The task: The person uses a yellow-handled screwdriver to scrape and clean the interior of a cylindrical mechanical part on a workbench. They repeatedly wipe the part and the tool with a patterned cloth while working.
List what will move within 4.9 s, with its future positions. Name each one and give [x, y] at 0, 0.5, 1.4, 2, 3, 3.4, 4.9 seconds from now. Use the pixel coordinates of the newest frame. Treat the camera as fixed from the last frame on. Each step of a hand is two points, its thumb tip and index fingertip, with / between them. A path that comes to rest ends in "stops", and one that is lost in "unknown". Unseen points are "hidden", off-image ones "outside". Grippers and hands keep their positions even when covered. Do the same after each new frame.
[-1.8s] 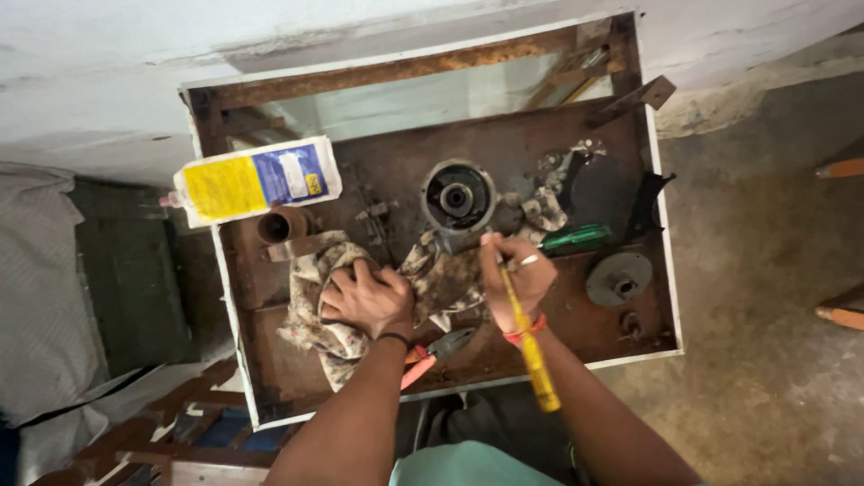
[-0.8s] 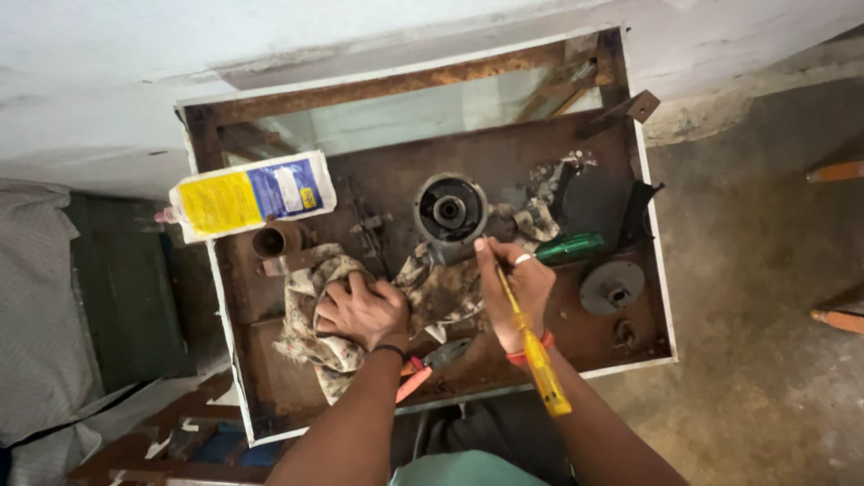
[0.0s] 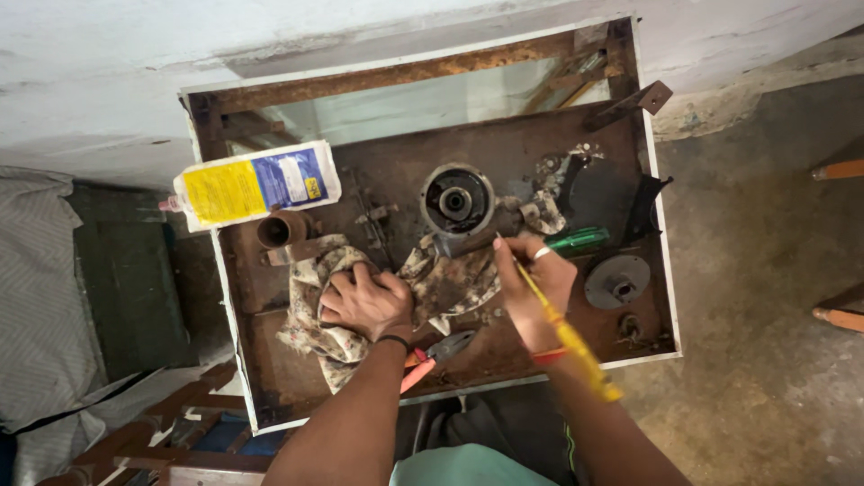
yellow-handled screwdriver: [558, 321] [530, 335] [534, 320] [524, 329] [498, 237] [500, 230] [558, 202]
right hand: [499, 243]/[506, 244] [491, 254]/[496, 259] [488, 242]/[494, 242] [486, 240]/[494, 243] [454, 215]/[458, 204] [450, 212]/[456, 199] [506, 204]/[506, 195]

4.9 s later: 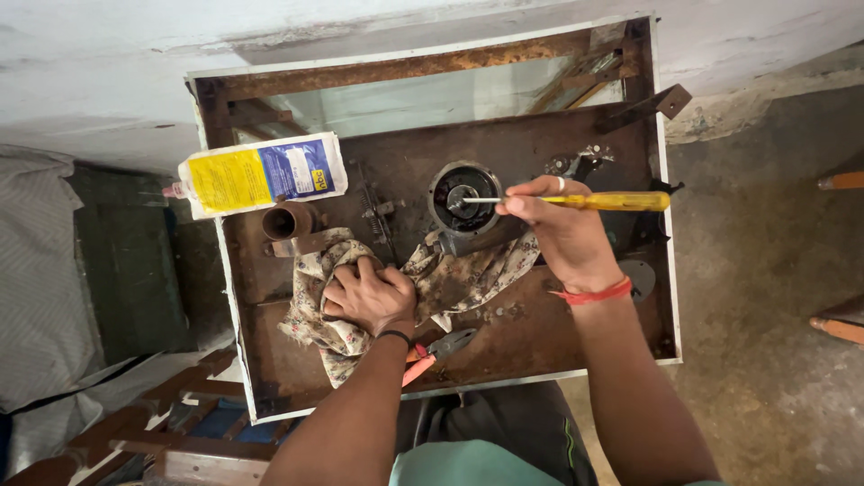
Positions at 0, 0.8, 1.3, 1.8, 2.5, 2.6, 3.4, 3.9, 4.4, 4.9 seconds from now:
yellow-handled screwdriver: [570, 201] [567, 298] [516, 288] [506, 283] [590, 272] [584, 258] [502, 230] [535, 216] [552, 272] [505, 277]
left hand: [387, 270]/[376, 268] [404, 303]/[394, 294] [408, 313]/[413, 292] [421, 308]/[419, 299] [423, 300]/[424, 291] [426, 303]/[421, 295] [424, 302]/[424, 284] [423, 300]/[423, 285] [427, 302]/[421, 285] [426, 304]/[425, 279]
right hand: [516, 201]/[516, 192] [516, 296]/[515, 291] [468, 294]/[468, 292] [457, 291]/[458, 291] [536, 252]/[531, 247] [535, 240]/[528, 233] [463, 213]/[462, 201] [487, 206]/[482, 197] [509, 274]/[501, 272] [473, 279]/[467, 279]

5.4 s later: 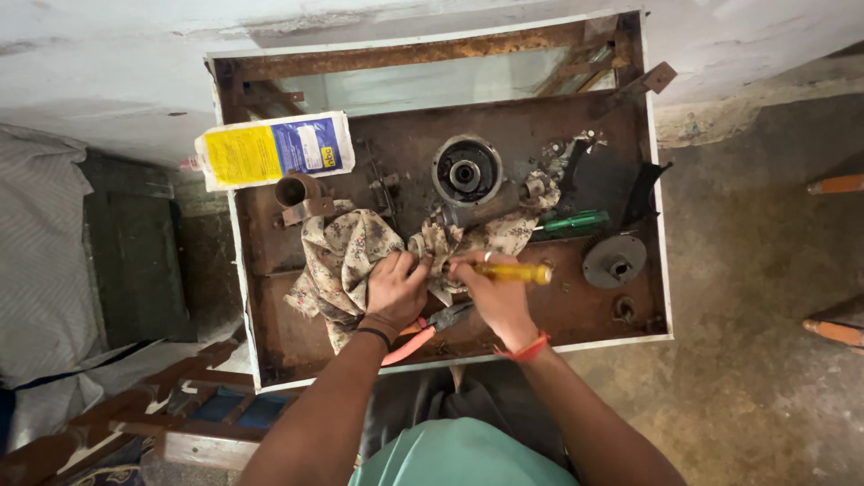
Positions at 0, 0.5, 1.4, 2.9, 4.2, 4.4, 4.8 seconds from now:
yellow-handled screwdriver: [490, 270] [524, 227] [504, 240] [512, 276] [495, 239] [509, 233] [518, 220]
right hand: [457, 267]/[450, 262] [486, 198]/[492, 194] [486, 210]/[481, 202] [483, 264]/[476, 269] [481, 223]/[473, 205] [499, 218]/[488, 202] [513, 202]/[495, 191]

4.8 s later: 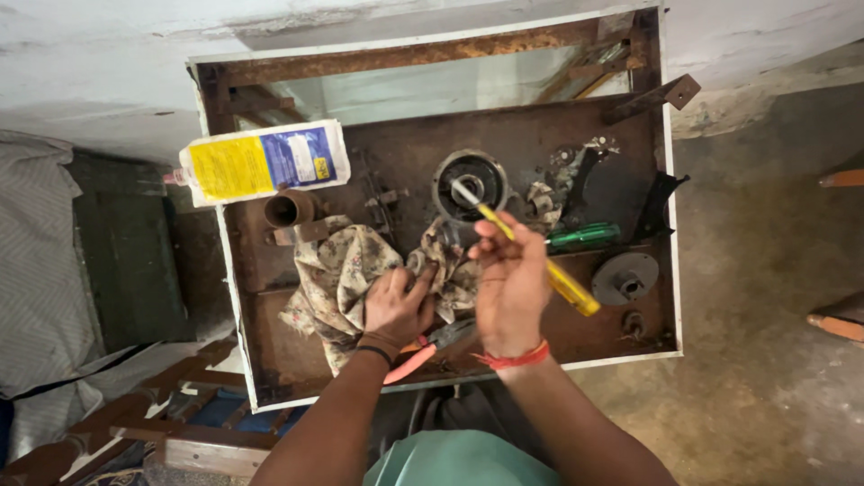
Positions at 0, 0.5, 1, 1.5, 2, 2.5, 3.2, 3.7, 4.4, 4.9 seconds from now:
yellow-handled screwdriver: [527, 247] [538, 221] [553, 207] [536, 201] [538, 205] [527, 205] [541, 213] [542, 214] [530, 219] [530, 218]
right hand: [521, 228]/[502, 215] [524, 197]/[511, 186] [538, 192]/[520, 187] [517, 184]/[503, 180] [522, 187]/[507, 186] [505, 189]/[492, 187] [531, 199]/[517, 198] [525, 198]/[509, 198] [521, 200]/[505, 203] [527, 205]/[511, 206]

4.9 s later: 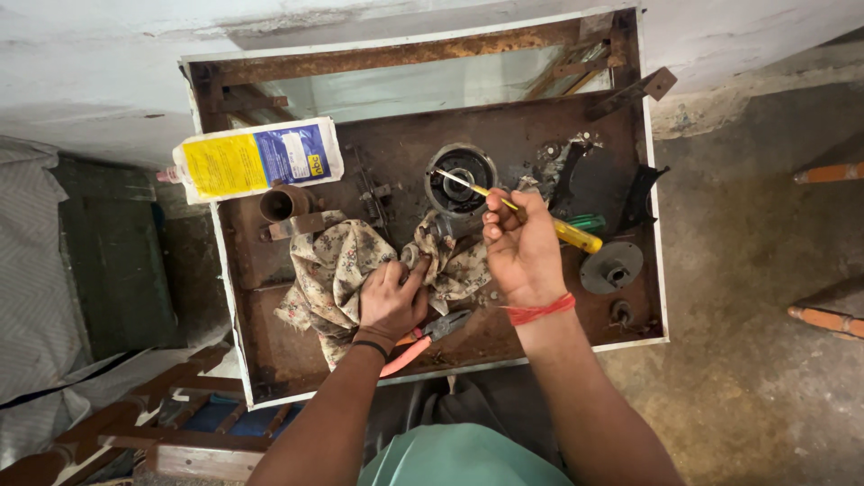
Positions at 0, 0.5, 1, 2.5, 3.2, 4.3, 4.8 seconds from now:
yellow-handled screwdriver: [518, 209] [534, 247] [508, 282] [518, 228] [515, 221] stops
right hand: [515, 197]/[500, 197] [532, 235]/[513, 237] [490, 272]/[473, 272] [510, 210]/[491, 207] [509, 203]/[491, 202] stops

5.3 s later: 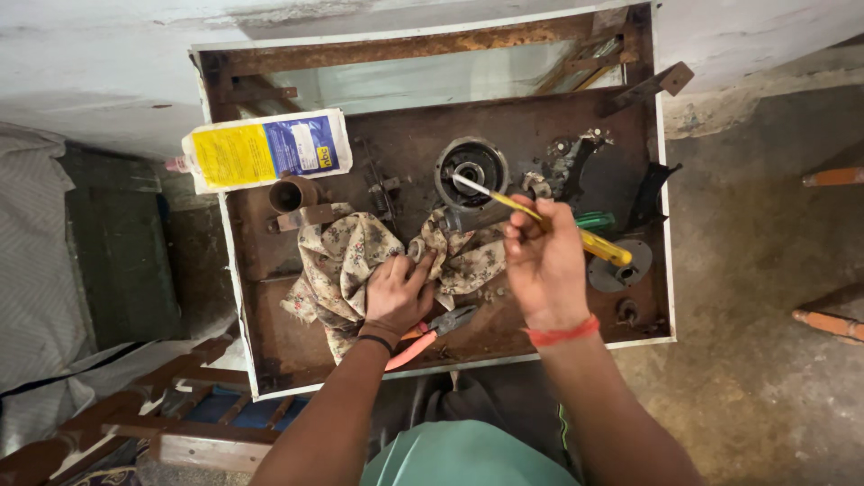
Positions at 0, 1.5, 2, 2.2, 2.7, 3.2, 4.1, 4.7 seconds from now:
yellow-handled screwdriver: [544, 219] [533, 315] [502, 324] [517, 329] [449, 275] [554, 267] [419, 335] [598, 236]
stained patterned cloth: [391, 265] [388, 262] [404, 274] [408, 276] [408, 285] [422, 306] [410, 263] [407, 284]
left hand: [430, 280]/[433, 251] [428, 288]/[428, 260] [419, 283]/[423, 265] [419, 270]/[426, 257] [380, 231]/[442, 260] [347, 220]/[429, 225] [371, 260]/[401, 235] [365, 268]/[381, 261]
right hand: [542, 206]/[522, 204] [511, 278]/[515, 277] [486, 296]/[503, 297] [481, 309]/[498, 309] [443, 284]/[440, 275] [515, 241]/[541, 253] [395, 315]/[405, 313] [569, 207]/[559, 188]

